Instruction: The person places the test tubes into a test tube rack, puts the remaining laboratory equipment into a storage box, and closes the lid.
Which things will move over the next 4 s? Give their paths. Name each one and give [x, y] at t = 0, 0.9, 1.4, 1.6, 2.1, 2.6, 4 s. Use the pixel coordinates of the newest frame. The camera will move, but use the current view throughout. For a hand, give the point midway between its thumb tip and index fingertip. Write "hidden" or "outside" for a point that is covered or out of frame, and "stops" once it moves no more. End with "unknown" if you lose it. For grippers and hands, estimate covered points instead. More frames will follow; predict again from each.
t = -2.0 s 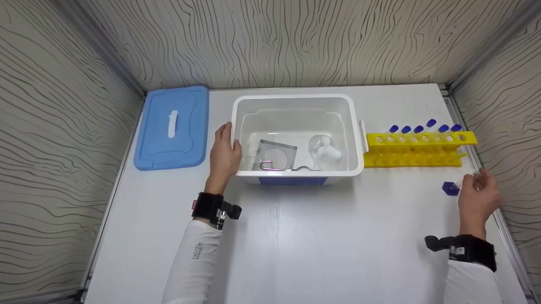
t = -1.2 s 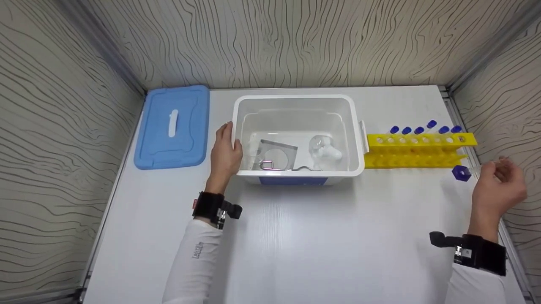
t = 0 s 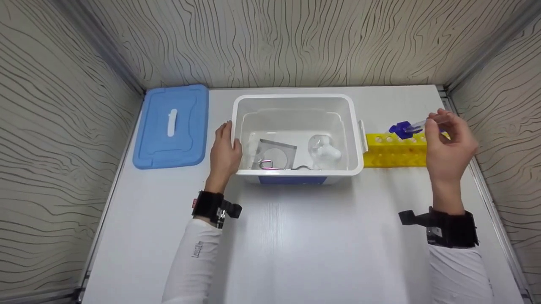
clear graduated cylinder with blue hexagonal base: [420, 126] [344, 126] [322, 129] [316, 133] [306, 144] [307, 148] [310, 152]
right hand: [437, 124] [351, 127] [326, 133] [320, 137] [313, 146] [314, 152] [330, 139]

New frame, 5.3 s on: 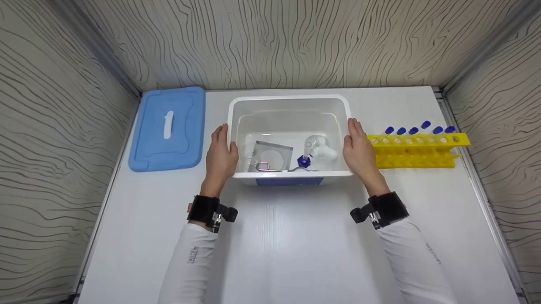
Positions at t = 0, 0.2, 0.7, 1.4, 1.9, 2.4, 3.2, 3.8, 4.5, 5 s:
blue box lid with white handle: [167, 128] [167, 128] [167, 128] [167, 128] [170, 132] [175, 139] [175, 147] [174, 151] [173, 159] [173, 165]
left hand: [237, 140] [236, 140] [224, 142] [198, 166] [203, 172] [207, 182] [206, 168] [209, 172] [206, 185] [205, 194]

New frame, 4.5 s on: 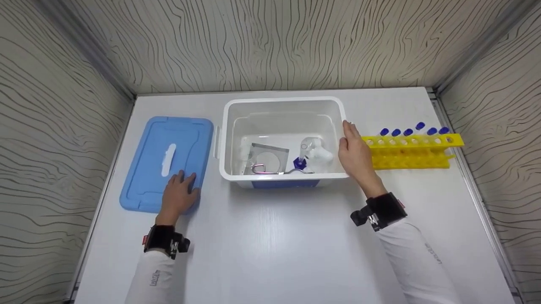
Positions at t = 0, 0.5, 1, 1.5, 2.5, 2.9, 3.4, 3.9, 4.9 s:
blue box lid with white handle: [168, 163] [168, 169] [168, 174] [168, 175] [169, 178] [165, 179] [159, 166] [154, 148] [200, 126]
left hand: [202, 188] [201, 197] [198, 201] [179, 179] [177, 185] [174, 180] [165, 169] [159, 153] [203, 132]

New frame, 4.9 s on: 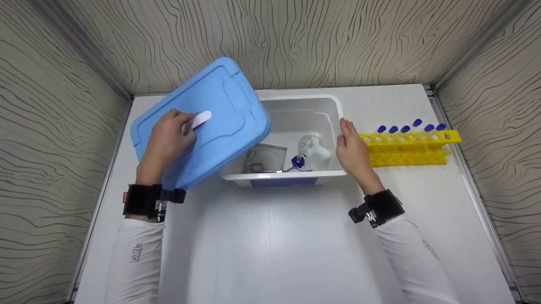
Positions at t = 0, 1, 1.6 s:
blue box lid with white handle: [197, 125] [246, 130] hidden
left hand: [201, 131] [252, 135] unknown

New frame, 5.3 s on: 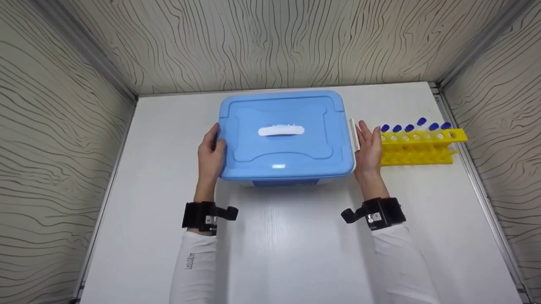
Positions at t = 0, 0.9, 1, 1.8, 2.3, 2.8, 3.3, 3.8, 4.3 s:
left hand: [226, 138] [214, 143] [214, 144] [214, 143] [214, 141] [215, 138] [226, 136] [239, 139] unknown
right hand: [374, 131] [374, 134] [374, 134] [375, 137] [377, 134] [375, 131] [368, 127] [359, 127] unknown

